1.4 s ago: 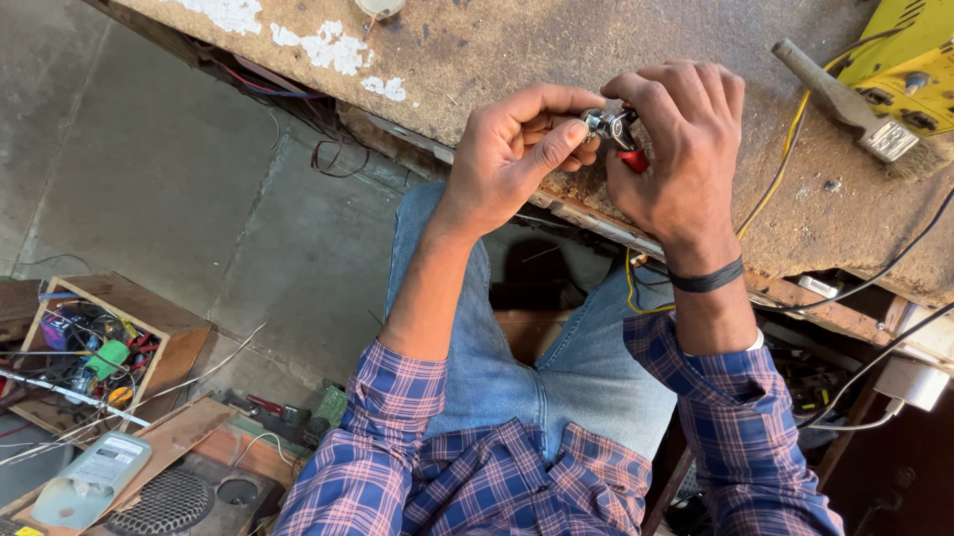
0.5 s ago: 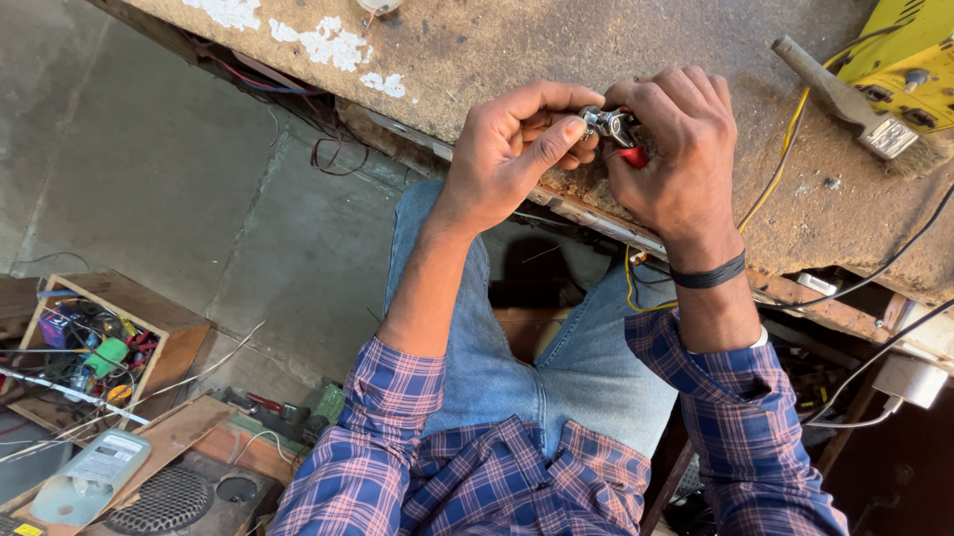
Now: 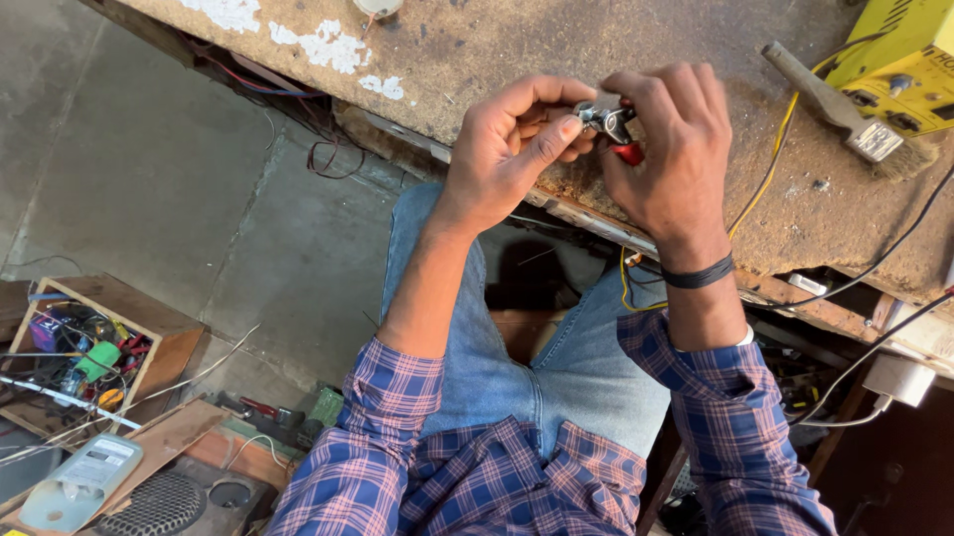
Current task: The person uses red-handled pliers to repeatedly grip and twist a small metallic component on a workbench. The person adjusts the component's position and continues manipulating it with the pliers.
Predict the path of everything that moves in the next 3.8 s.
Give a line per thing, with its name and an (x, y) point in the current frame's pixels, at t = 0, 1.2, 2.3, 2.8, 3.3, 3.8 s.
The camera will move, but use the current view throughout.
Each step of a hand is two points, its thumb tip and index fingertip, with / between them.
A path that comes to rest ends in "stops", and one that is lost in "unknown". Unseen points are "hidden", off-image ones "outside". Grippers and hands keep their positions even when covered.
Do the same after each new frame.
right hand: (622, 137)/(619, 96) (623, 144)/(614, 93) (617, 144)/(615, 104) (620, 127)/(615, 106) (624, 138)/(619, 63) (628, 138)/(612, 76)

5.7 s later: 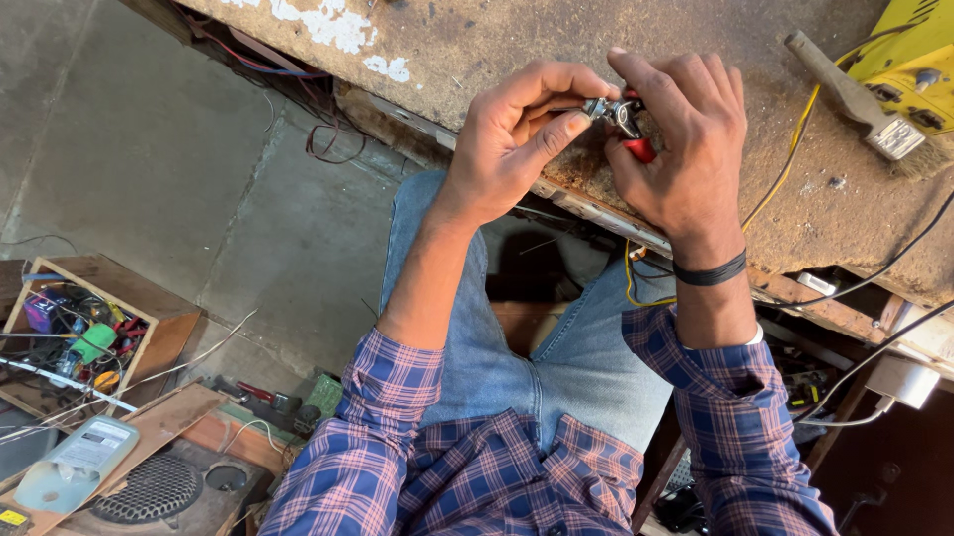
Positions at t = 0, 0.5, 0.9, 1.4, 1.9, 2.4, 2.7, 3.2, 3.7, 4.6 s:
left hand: (583, 124)/(598, 90) (585, 126)/(599, 95) (586, 126)/(602, 95) (589, 131)/(601, 98) (583, 121)/(603, 96) (582, 115)/(604, 100) (585, 115)/(604, 99) (586, 121)/(606, 107) (586, 121)/(606, 108) (590, 130)/(599, 100)
right hand: (627, 141)/(622, 62) (627, 135)/(620, 88) (626, 137)/(619, 69) (626, 134)/(628, 102) (633, 142)/(627, 71) (629, 138)/(630, 62) (625, 134)/(627, 84) (628, 133)/(627, 103) (625, 138)/(627, 111) (634, 139)/(629, 75)

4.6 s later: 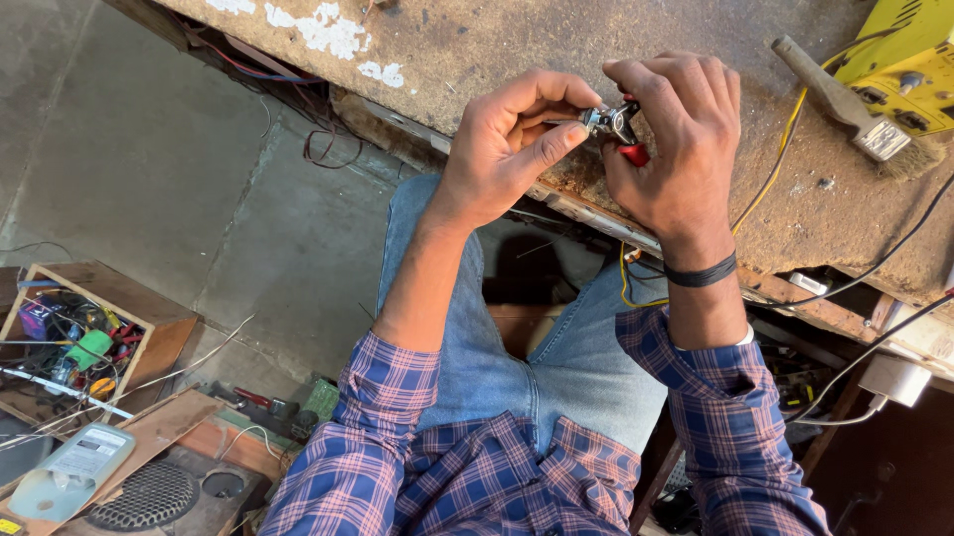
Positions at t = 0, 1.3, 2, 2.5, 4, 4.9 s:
red-handled cutting pliers: (625, 128) (621, 126) (626, 132) (624, 123) (631, 85) (631, 85)
left hand: (579, 131)/(588, 102) (581, 136)/(579, 106) (584, 138)/(584, 112) (568, 119)/(578, 92) (587, 133)/(588, 92) (594, 144)/(594, 97)
right hand: (623, 140)/(617, 77) (620, 139)/(616, 84) (620, 132)/(617, 106) (625, 133)/(620, 75) (608, 110)/(618, 103) (622, 111)/(629, 111)

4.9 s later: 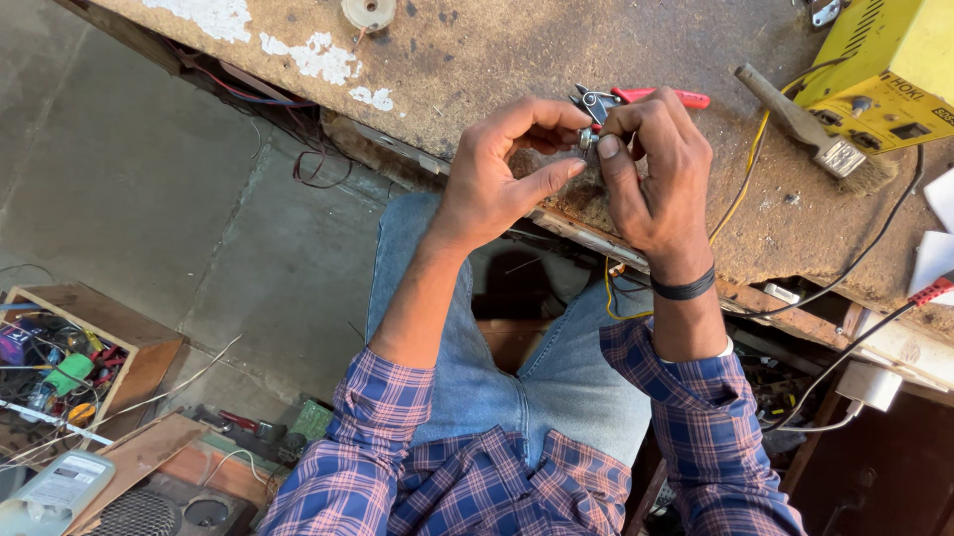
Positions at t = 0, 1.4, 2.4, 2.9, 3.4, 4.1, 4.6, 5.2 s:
small metal potentiometer: (589, 138) (589, 143) (601, 140) (581, 120) (585, 117) (590, 117) (582, 113) (582, 107)
left hand: (582, 165)/(581, 121) (576, 169)/(576, 149) (581, 156)/(574, 150) (585, 111)/(557, 157) (586, 96)/(551, 144) (590, 139)/(591, 105) (573, 124)/(578, 114) (568, 106)/(566, 107)
right hand: (607, 134)/(614, 134) (606, 147)/(607, 136) (611, 139)/(614, 135) (591, 142)/(595, 127) (597, 138)/(600, 122) (604, 131)/(615, 111) (601, 130)/(611, 109) (603, 132)/(622, 108)

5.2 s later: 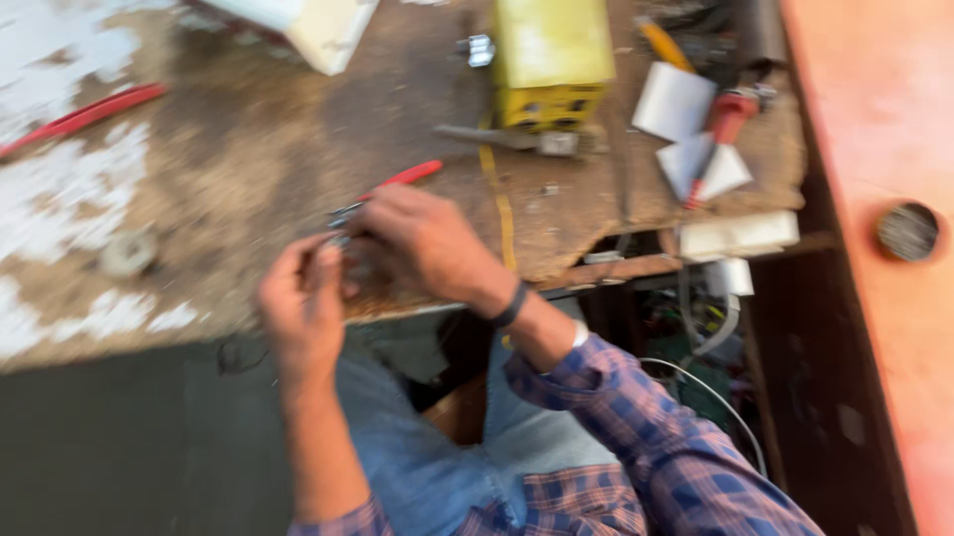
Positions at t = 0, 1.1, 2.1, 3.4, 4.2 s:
red-handled cutting pliers: (368, 201) (371, 222) (382, 212) (409, 191) (363, 230)
small metal potentiometer: (338, 240) (326, 243) (322, 243) (321, 240) (312, 232)
left hand: (329, 245)/(338, 240) (327, 256)/(323, 231) (322, 255)/(304, 225) (326, 252)/(339, 248) (321, 246)/(324, 245)
right hand: (361, 251)/(360, 229) (353, 249)/(351, 169) (358, 230)/(366, 203) (362, 207)/(396, 164) (376, 249)/(319, 204)

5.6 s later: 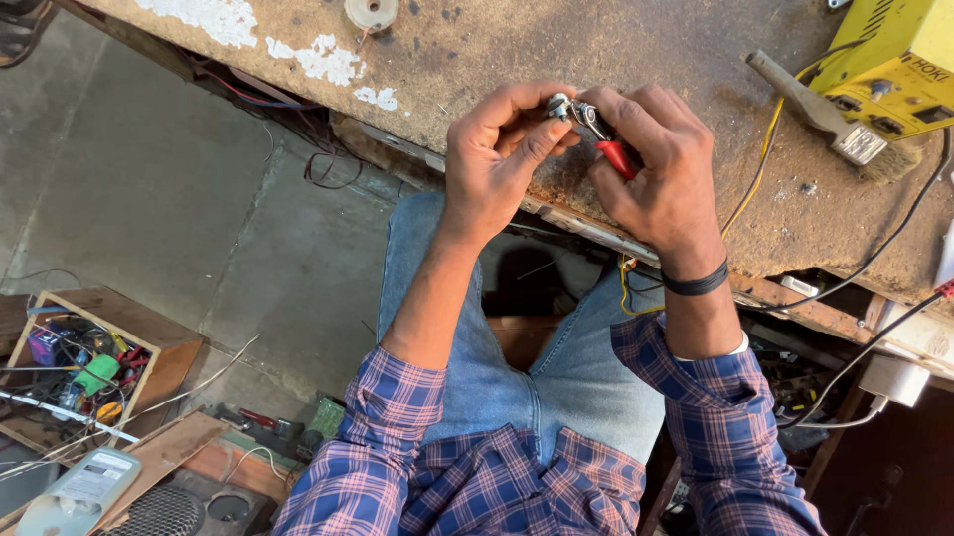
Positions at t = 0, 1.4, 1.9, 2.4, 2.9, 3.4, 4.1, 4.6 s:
red-handled cutting pliers: (601, 132) (622, 111) (607, 118) (610, 119) (610, 118) (611, 121) (610, 126) (621, 133)
small metal potentiometer: (559, 107) (556, 78) (560, 81) (563, 86) (563, 88) (564, 91) (563, 95) (574, 97)
left hand: (558, 128)/(564, 95) (555, 96)/(573, 69) (560, 98)/(575, 76) (561, 99)/(577, 79) (561, 99)/(578, 79) (564, 100)/(578, 81) (561, 104)/(577, 86) (567, 109)/(582, 93)
right hand: (606, 160)/(593, 101) (627, 142)/(632, 100) (625, 152)/(614, 102) (624, 152)/(619, 110) (628, 148)/(620, 93) (632, 153)/(617, 100) (631, 157)/(616, 107) (625, 150)/(626, 122)

